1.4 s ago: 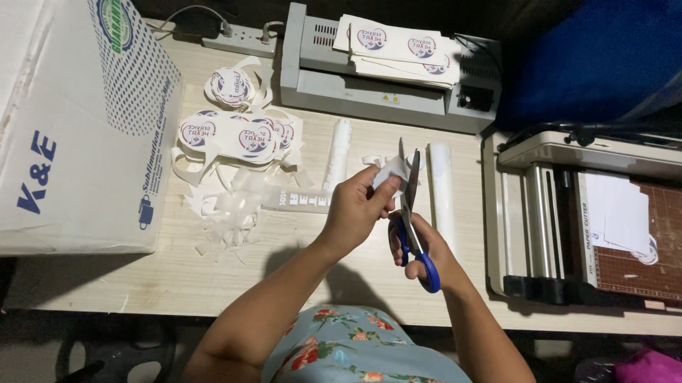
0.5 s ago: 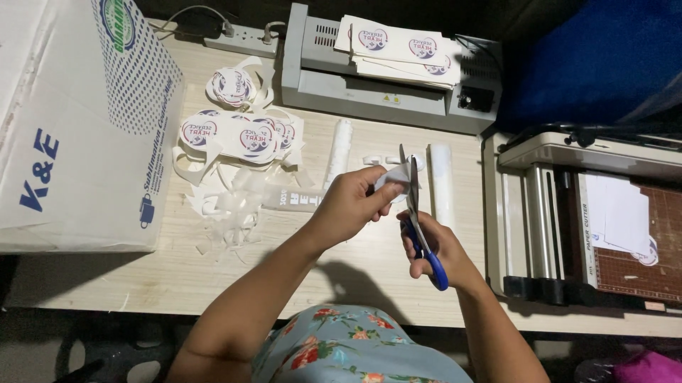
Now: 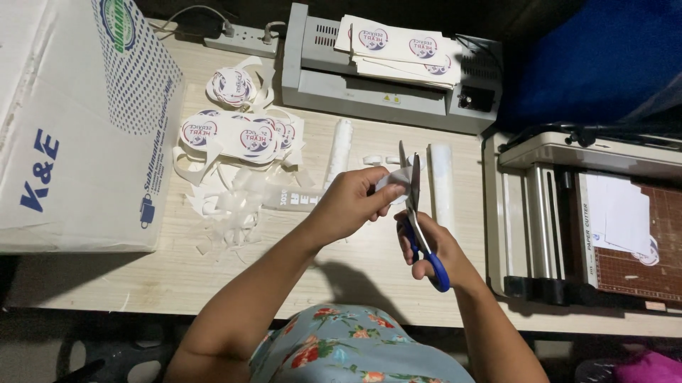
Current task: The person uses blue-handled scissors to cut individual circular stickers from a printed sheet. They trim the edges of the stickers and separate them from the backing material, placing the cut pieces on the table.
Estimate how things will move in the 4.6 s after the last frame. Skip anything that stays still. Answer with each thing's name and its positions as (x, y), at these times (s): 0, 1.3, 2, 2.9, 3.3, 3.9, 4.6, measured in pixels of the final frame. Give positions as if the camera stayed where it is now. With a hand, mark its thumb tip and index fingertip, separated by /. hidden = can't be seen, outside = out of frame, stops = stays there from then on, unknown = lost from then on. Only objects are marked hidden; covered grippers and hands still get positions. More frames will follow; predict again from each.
left hand: (400, 189)/(395, 202) (399, 198)/(397, 206) (393, 186)/(382, 186) (399, 188)/(402, 196) (400, 186)/(400, 198) (399, 193)/(398, 204) (404, 196)/(402, 206)
right hand: (422, 276)/(396, 217) (426, 281)/(399, 220) (406, 271)/(394, 222) (417, 279)/(390, 217) (409, 275)/(386, 217) (416, 277)/(393, 218) (416, 282)/(392, 218)

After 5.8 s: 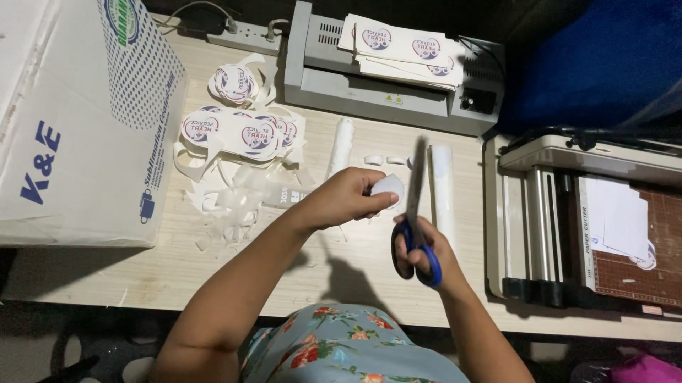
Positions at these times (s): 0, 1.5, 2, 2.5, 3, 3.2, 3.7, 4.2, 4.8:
blue-handled scissors: (413, 218) (403, 220) (406, 220) (405, 220) (410, 220) (409, 221) (415, 224) (412, 227) (437, 204)
left hand: (396, 199)/(390, 206) (395, 187)/(396, 190) (396, 188)/(397, 193) (397, 191)/(395, 198) (398, 194)/(393, 202) (401, 196)/(397, 203) (397, 196)/(390, 203) (393, 195)/(389, 200) (377, 188)/(378, 186)
right hand: (407, 261)/(390, 224) (405, 284)/(379, 214) (406, 282)/(383, 217) (405, 280)/(381, 219) (408, 282)/(389, 219) (410, 283)/(386, 218) (419, 283)/(395, 224) (413, 283)/(396, 231) (414, 212)/(435, 203)

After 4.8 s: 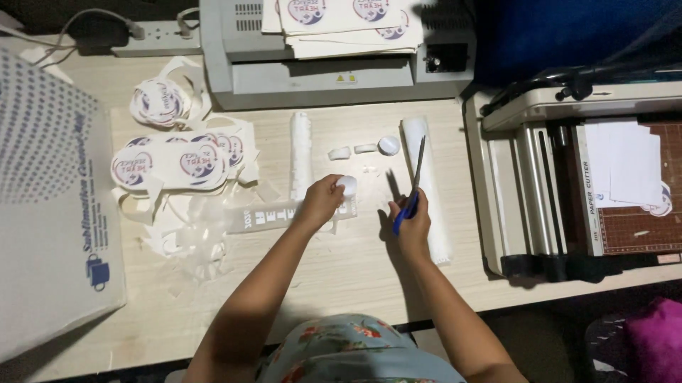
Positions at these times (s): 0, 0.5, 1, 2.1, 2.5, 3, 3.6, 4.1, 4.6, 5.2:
blue-handled scissors: (413, 189) (422, 188) (424, 186) (343, 194) (354, 191) (362, 206) (325, 280) (331, 272) (331, 260) (365, 202)
round white sticker: (346, 186) (389, 144) (400, 141) (375, 166) stops
long translucent lettered strip: (286, 215) (286, 215) (286, 215) (286, 215) (278, 198) (213, 233) (167, 281) (147, 294) (186, 264) (254, 218)
small translucent text label: hidden hidden hidden hidden hidden hidden hidden (323, 215) (325, 213) (339, 234)
left hand: (344, 186)/(346, 182) (386, 152)/(381, 141) (394, 160)/(392, 141) (328, 248)/(322, 231) (335, 254)/(325, 254) (306, 213)/(304, 204) (294, 225)/(297, 214) (296, 225)/(300, 213) (316, 214)/(320, 206) (334, 223)/(334, 223)
right hand: (390, 203)/(413, 188) (393, 201)/(420, 183) (394, 197)/(420, 179) (343, 215)/(350, 192) (341, 217)/(347, 190) (336, 248)/(347, 198) (324, 362)/(309, 259) (313, 343)/(319, 268) (313, 312)/(323, 261) (347, 225)/(354, 198)

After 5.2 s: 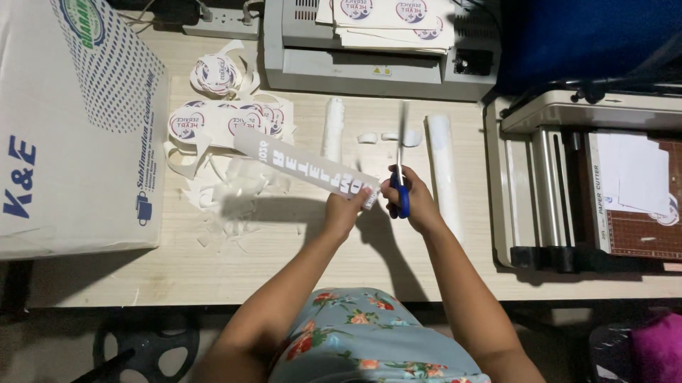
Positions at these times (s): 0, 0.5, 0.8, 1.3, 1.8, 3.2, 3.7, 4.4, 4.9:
blue-handled scissors: (401, 168) (424, 167) (426, 176) (422, 193) (384, 240) (416, 185) (408, 173) (371, 228) (368, 227)
long translucent lettered strip: (304, 167) (297, 195) stops
small translucent text label: (373, 196) (392, 181) (386, 195) (373, 216) (362, 196) (373, 214) (372, 202) (353, 171) (355, 168)
left hand: (367, 190)/(366, 192) (367, 207)/(371, 221) (391, 203)/(390, 195) (380, 217)/(382, 212) (368, 196)/(369, 197) (369, 216)/(373, 213) (370, 207)/(371, 201) (351, 177)/(353, 179) (354, 174)/(357, 178)
right hand: (383, 185)/(390, 166) (400, 180)/(410, 168) (400, 193)/(410, 176) (393, 223)/(402, 198) (375, 295)/(365, 236) (384, 218)/(394, 184) (379, 204)/(390, 176) (370, 281)/(356, 221) (368, 278)/(353, 224)

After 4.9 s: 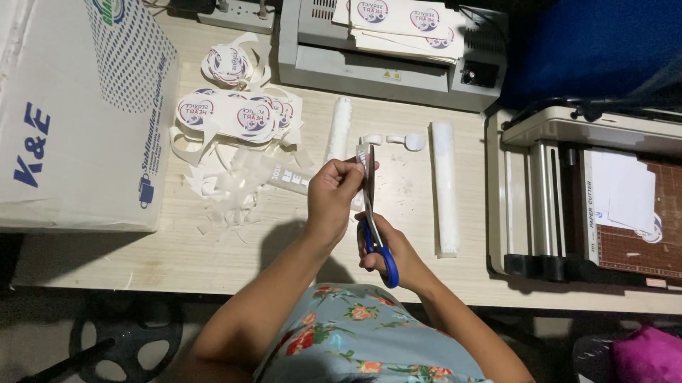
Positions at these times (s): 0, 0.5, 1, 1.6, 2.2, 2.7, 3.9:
blue-handled scissors: (371, 218) (369, 218) (371, 216) (401, 161) (372, 206) (368, 212) (417, 182)
small translucent text label: (361, 161) (360, 158) (364, 163) (370, 198) (352, 167) (352, 169) (381, 167)
left hand: (360, 167)/(363, 171) (359, 168)/(362, 171) (364, 173)/(365, 176) (362, 198)/(359, 198) (358, 169)/(360, 175) (357, 168)/(358, 176) (382, 170)/(381, 168)
right hand: (370, 265)/(355, 217) (352, 256)/(353, 226) (353, 251)/(355, 225) (375, 195)/(386, 166) (359, 245)/(362, 206) (358, 253)/(353, 215) (395, 195)/(407, 184)

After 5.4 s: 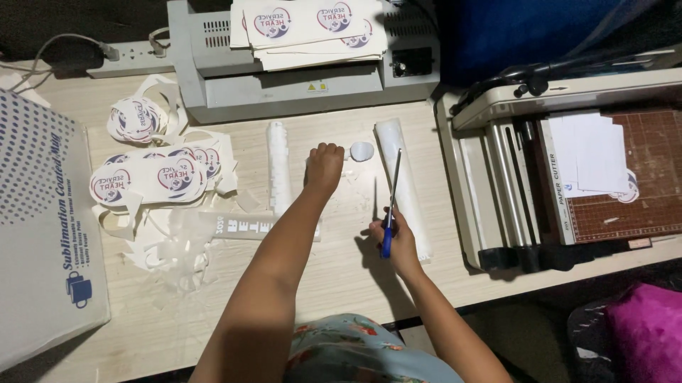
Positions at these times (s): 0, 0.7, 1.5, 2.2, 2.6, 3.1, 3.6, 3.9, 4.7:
blue-handled scissors: (391, 206) (309, 207) (328, 203) (333, 251) (312, 285) (314, 275) (313, 265) (318, 263) (333, 249)
long translucent lettered strip: (252, 227) (252, 227) (250, 232) (262, 132) (253, 136) (251, 130) (275, 132) (301, 146) (324, 182)
left hand: (332, 161)/(338, 158) (303, 267)/(298, 252) (290, 236)/(290, 224) (281, 215)/(287, 214) (277, 215)/(278, 224) (273, 212)/(275, 223) (284, 215)/(281, 234) (298, 226)/(295, 242) (318, 256)/(324, 258)
right hand: (370, 224)/(384, 208) (322, 227)/(318, 202) (322, 242)/(319, 203) (318, 295)/(324, 245) (309, 349)/(301, 277) (303, 326)/(305, 283) (302, 309)/(303, 266) (315, 309)/(301, 259) (325, 283)/(317, 239)

